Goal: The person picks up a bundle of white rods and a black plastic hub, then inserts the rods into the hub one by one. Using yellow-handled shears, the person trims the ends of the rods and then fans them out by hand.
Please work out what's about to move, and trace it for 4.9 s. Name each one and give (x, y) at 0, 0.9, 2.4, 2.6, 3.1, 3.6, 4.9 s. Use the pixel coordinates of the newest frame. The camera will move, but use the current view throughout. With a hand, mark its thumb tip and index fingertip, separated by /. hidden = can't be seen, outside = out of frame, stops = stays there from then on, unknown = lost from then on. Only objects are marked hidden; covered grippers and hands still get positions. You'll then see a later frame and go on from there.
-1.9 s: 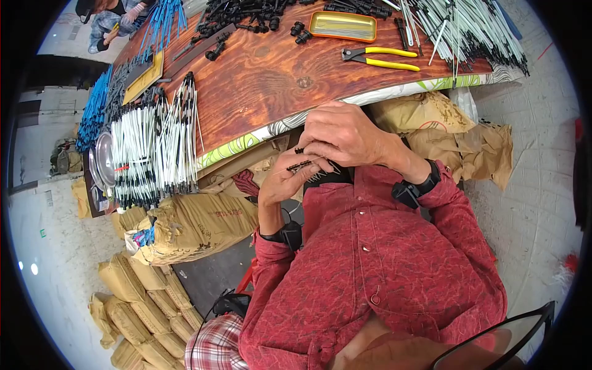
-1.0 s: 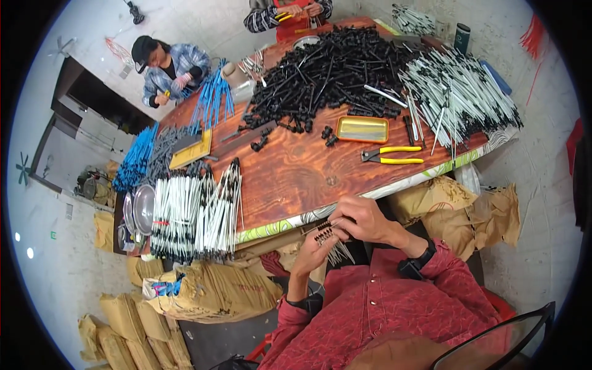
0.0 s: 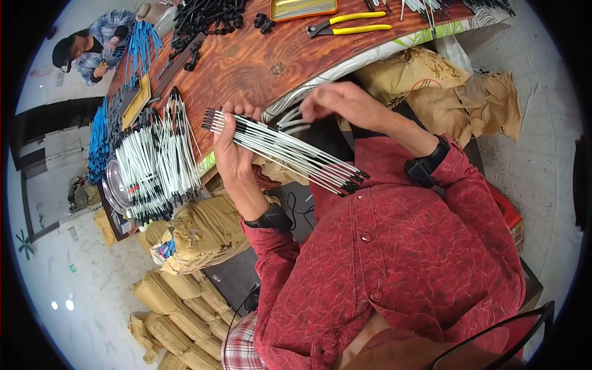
bundle of white rods with black tips: (282, 150) (268, 111) (257, 97) (257, 96) (257, 100) (258, 99) (268, 100)
left hand: (226, 114)/(230, 106) (274, 111)/(284, 109) (269, 102)/(277, 99) (263, 98)/(273, 90) (268, 96)/(265, 73) (281, 120)/(234, 78) (290, 117)/(283, 105)
right hand: (320, 92)/(302, 112) (292, 102)/(300, 106) (268, 126)/(246, 105) (268, 123)/(249, 100) (264, 126)/(255, 104) (262, 124)/(257, 104) (276, 128)/(254, 104)

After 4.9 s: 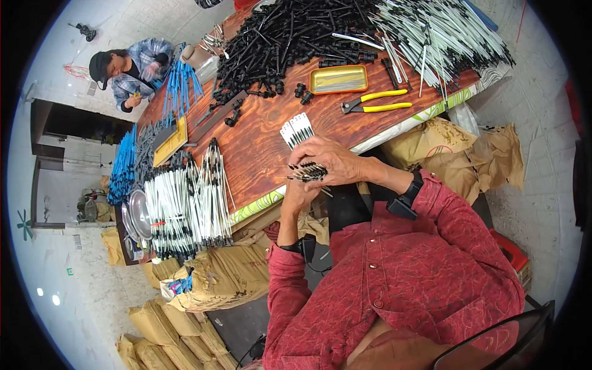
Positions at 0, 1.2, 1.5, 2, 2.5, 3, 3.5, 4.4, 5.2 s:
bundle of white rods with black tips: (304, 165) (318, 160) (318, 161) stops
thin metal wire: hidden hidden hidden (341, 81) (317, 129) (319, 130) (318, 128) (313, 130) (311, 131)
left hand: (321, 181)/(316, 169) (334, 186)/(338, 173) (342, 191)/(339, 173) (338, 187)/(341, 175) (342, 183)/(341, 175) (339, 188)/(341, 175) (340, 187)/(341, 175) (337, 189)/(341, 172) (335, 188)/(341, 172)
right hand: (311, 190)/(295, 167) (331, 84)/(328, 82) (341, 83)/(344, 79) (343, 79)/(344, 76) (332, 125)/(324, 125) (331, 130)/(325, 128) (328, 129)/(326, 127) (325, 130)/(319, 129) (320, 130)/(317, 130)

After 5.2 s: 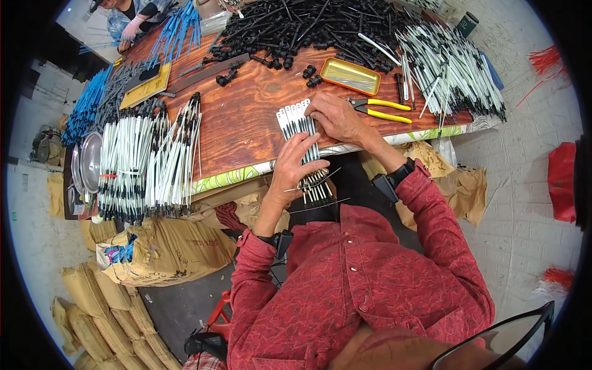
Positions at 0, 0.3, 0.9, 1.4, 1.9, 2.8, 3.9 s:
left hand: (312, 176)/(326, 161) (313, 177)/(325, 161) (314, 177)/(327, 162) (323, 173)/(328, 161) (320, 177)/(329, 162) (320, 177)/(329, 163) (325, 177)/(332, 165)
right hand: (315, 114)/(311, 113) (313, 116)/(308, 115) (308, 119)/(302, 116) (307, 121)/(302, 118) (309, 122)/(303, 118) (306, 125)/(298, 123) (303, 126)/(296, 123)

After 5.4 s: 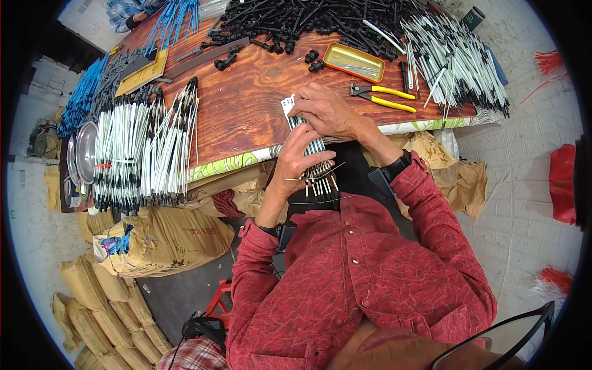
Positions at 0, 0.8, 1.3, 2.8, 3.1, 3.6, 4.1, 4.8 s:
bundle of white rods with black tips: (313, 146) (308, 138) (307, 135) (305, 128) (314, 153) (312, 156) (306, 132) (278, 160)
left hand: (328, 166)/(334, 153) (322, 170)/(329, 153) (324, 166)/(329, 151) (327, 154)/(325, 142) (329, 161)/(329, 152) (329, 160)/(329, 153) (329, 157)/(330, 152) (296, 157)/(297, 154)
right hand: (302, 115)/(296, 114) (320, 104)/(313, 100) (312, 103)/(311, 99) (292, 96)/(288, 90) (281, 122)/(280, 118) (284, 118)/(285, 113) (302, 104)/(303, 99) (340, 113)/(330, 111)

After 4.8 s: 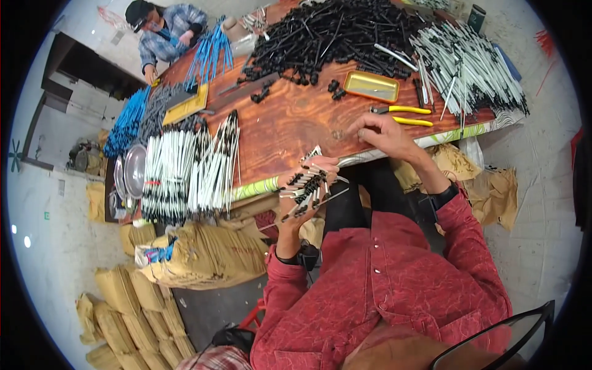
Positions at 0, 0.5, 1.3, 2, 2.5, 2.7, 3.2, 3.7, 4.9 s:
bundle of white rods with black tips: (308, 183) (335, 191) (341, 206) (340, 203) (340, 201) (342, 193) (347, 182) (352, 175) (363, 158)
left hand: (324, 180)/(325, 177) (350, 193)/(347, 186) (331, 184)/(335, 171) (333, 173)/(337, 163) (324, 163)/(333, 155) (325, 154)/(335, 147) (328, 139)/(335, 133) (336, 133)/(340, 131) (301, 92)/(296, 84)
right hand: (360, 138)/(351, 137) (337, 193)/(324, 175) (323, 197)/(317, 198) (335, 185)/(318, 181) (323, 186)/(317, 190) (323, 177)/(318, 182) (341, 150)/(327, 171) (350, 160)/(334, 168) (353, 129)/(342, 142)

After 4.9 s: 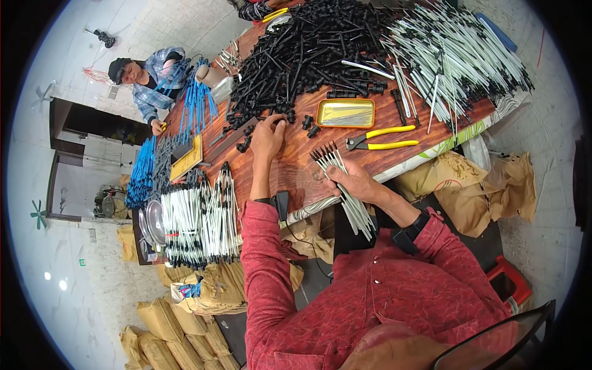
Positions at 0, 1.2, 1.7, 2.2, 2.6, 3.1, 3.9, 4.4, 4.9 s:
bundle of white rods with black tips: (346, 192) (347, 191) (348, 193) (348, 196) (338, 215) (342, 216) (342, 214) stops
short black plastic hub: (307, 122) (307, 122) (306, 123) (288, 176) (293, 196) (293, 188) (297, 184) stops
long black plastic stem piece: hidden (279, 134) (276, 140) (272, 147) stops
left hand: (284, 125)/(279, 117) (294, 134)/(291, 125) (308, 125)/(300, 119) (290, 178)/(288, 163) (296, 199)/(293, 174) (290, 188)/(294, 168) (299, 187)/(299, 162) stops
right hand: (329, 167)/(324, 178) (332, 166)/(325, 174) (333, 167)/(327, 177) (334, 169)/(328, 181) (326, 193)/(318, 204) (329, 190)/(321, 204) (329, 188)/(321, 202) (327, 191)/(320, 202) (327, 190)/(317, 199)

